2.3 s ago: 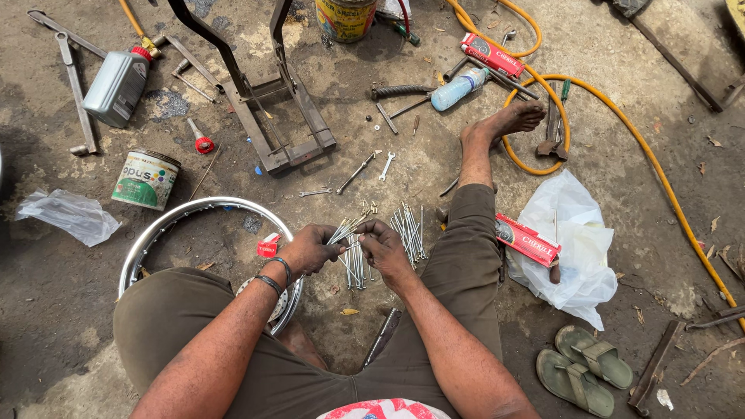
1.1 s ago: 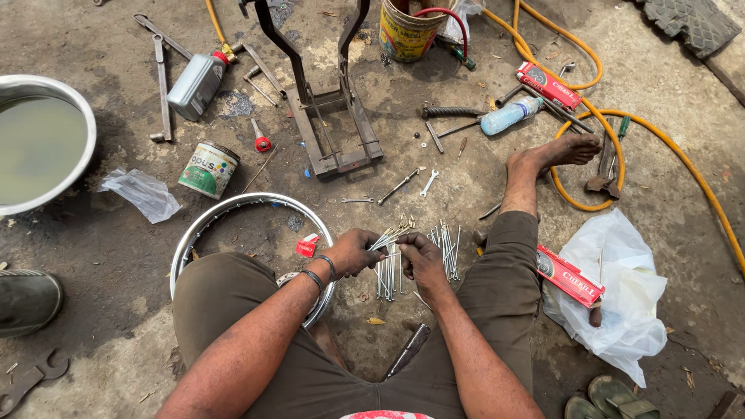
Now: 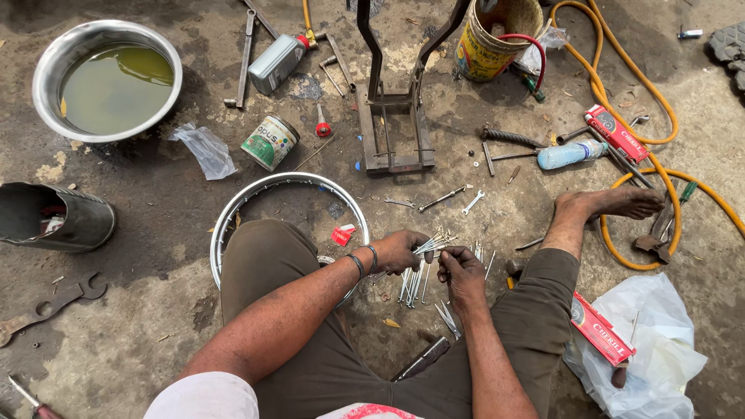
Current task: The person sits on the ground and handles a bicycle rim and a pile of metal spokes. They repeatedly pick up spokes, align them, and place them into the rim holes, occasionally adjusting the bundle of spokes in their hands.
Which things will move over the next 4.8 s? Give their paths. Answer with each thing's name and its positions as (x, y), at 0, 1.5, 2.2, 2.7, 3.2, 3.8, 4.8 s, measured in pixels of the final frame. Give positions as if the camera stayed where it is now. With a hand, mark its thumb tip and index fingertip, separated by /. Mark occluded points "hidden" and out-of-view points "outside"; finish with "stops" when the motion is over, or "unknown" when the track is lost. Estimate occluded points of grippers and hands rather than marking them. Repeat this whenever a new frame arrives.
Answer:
bundle of metal spokes: (430, 246) (425, 250) (411, 229) (430, 221) (426, 226) (432, 245) (432, 251)
left hand: (419, 267)/(428, 264) (434, 238)/(428, 257) (420, 205)/(421, 222) (434, 226)/(426, 240) (426, 236)/(431, 241) (442, 248)/(442, 256) (439, 262)/(435, 266)
right hand: (444, 255)/(444, 252) (434, 254)/(425, 262) (477, 236)/(466, 246) (407, 278)/(415, 282) (464, 254)/(459, 249) (457, 206)/(445, 176) (452, 260)/(453, 252)

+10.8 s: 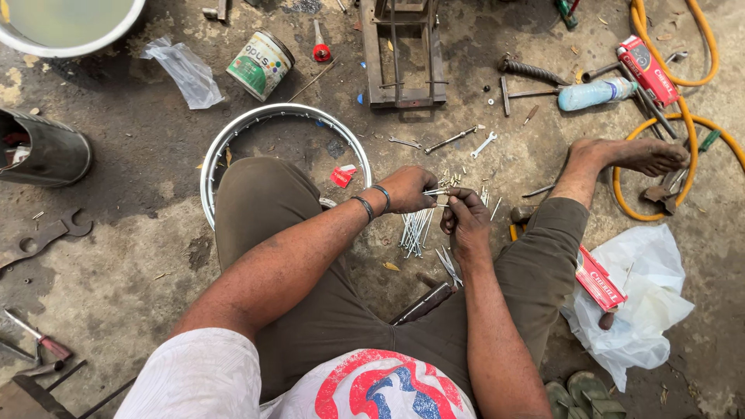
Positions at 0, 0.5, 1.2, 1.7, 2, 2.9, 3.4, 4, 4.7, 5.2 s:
left hand: (433, 204)/(427, 197) (439, 203)/(434, 207) (434, 200)/(430, 196) (439, 199)/(433, 198) (438, 197)/(432, 195) (440, 199)/(432, 197) (437, 198)/(434, 193) (437, 196)/(431, 193) (417, 203)/(427, 200) (438, 200)/(431, 201)

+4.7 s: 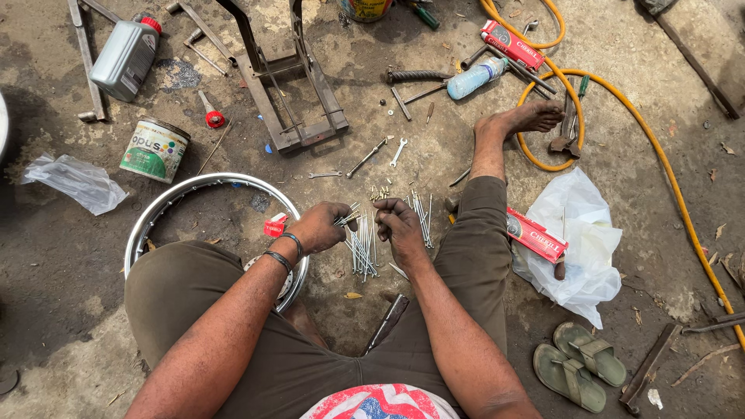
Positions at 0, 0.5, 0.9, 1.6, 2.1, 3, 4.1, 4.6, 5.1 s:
left hand: (341, 236)/(350, 230) (357, 227)/(353, 230) (355, 228)/(349, 225) (355, 229)/(350, 223) (353, 228)/(348, 223) (355, 227)/(350, 223) (354, 229)/(348, 223) (354, 232)/(350, 231) (355, 223)/(347, 225)
right hand: (380, 215)/(375, 207) (368, 220)/(368, 219) (374, 215)/(374, 212) (371, 218)/(370, 206) (375, 218)/(371, 208) (374, 219)/(371, 208) (373, 219)/(367, 215) (356, 224)/(359, 221) (383, 211)/(386, 204)

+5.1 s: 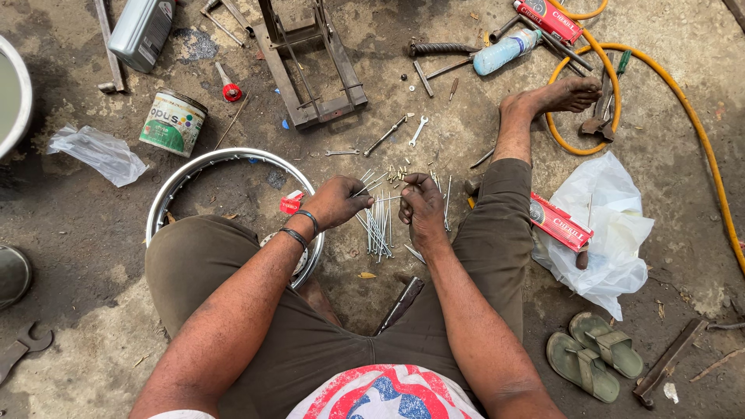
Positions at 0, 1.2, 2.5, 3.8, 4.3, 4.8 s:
bundle of metal spokes: (367, 189) (367, 189) (368, 206) stops
left hand: (372, 202)/(363, 203) (371, 205)/(363, 204) (371, 218)/(364, 216) (366, 217)/(353, 223) stops
right hand: (402, 190)/(405, 183) (404, 192)/(402, 183) (374, 200)/(375, 202) (400, 196)/(395, 191) stops

